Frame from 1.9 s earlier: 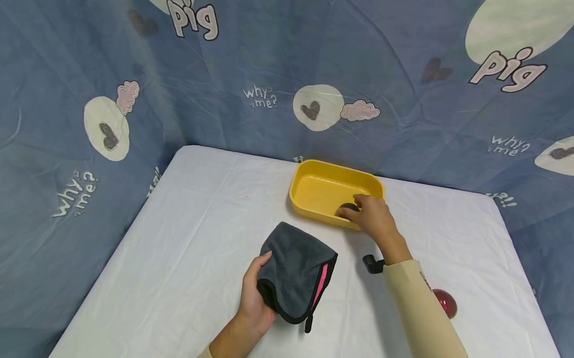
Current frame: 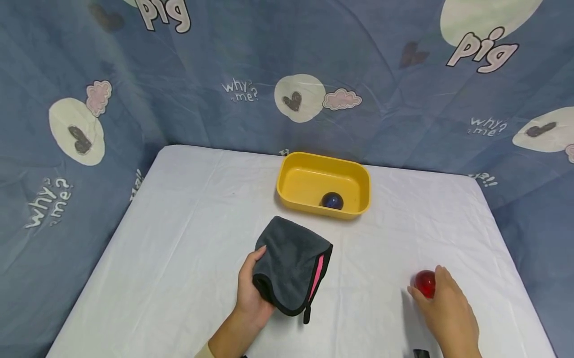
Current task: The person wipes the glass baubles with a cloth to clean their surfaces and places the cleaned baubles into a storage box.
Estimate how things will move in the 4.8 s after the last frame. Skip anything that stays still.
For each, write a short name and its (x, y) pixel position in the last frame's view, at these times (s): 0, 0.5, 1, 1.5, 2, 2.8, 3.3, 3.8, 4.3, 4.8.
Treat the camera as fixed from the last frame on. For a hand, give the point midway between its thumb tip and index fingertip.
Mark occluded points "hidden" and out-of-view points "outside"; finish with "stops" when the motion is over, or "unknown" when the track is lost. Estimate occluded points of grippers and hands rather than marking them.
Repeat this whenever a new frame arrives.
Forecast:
red glass bauble: (426, 283) (428, 285) (400, 267) (323, 258) (290, 264) (293, 265) (293, 262) (297, 264) stops
right hand: (414, 280) (419, 284) (392, 262) (314, 254) (281, 263) (284, 262) (281, 263) (288, 263) (287, 262) (285, 266)

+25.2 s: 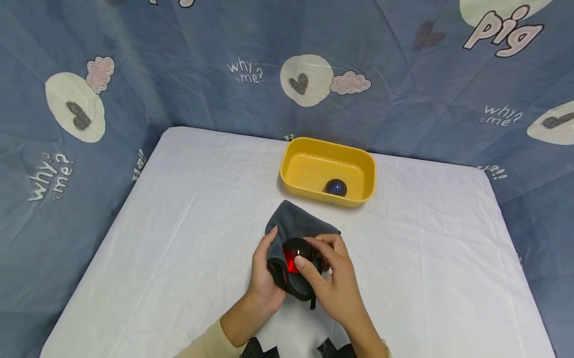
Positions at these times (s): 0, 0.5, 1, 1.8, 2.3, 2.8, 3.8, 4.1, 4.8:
gray cloth with black trim: (297, 251) (297, 250) (297, 248) (296, 247) (298, 248) (297, 250) (292, 251) (285, 252) (279, 253)
red glass bauble: (298, 255) (300, 248) (301, 245) (299, 246) (302, 247) (297, 255) (321, 245) (344, 215) (332, 169)
left hand: (272, 228) (276, 225) (277, 227) (269, 225) (274, 225) (268, 229) (265, 222) (256, 222) (250, 224)
right hand: (290, 247) (300, 242) (294, 244) (292, 244) (294, 247) (289, 251) (319, 237) (340, 210) (325, 167)

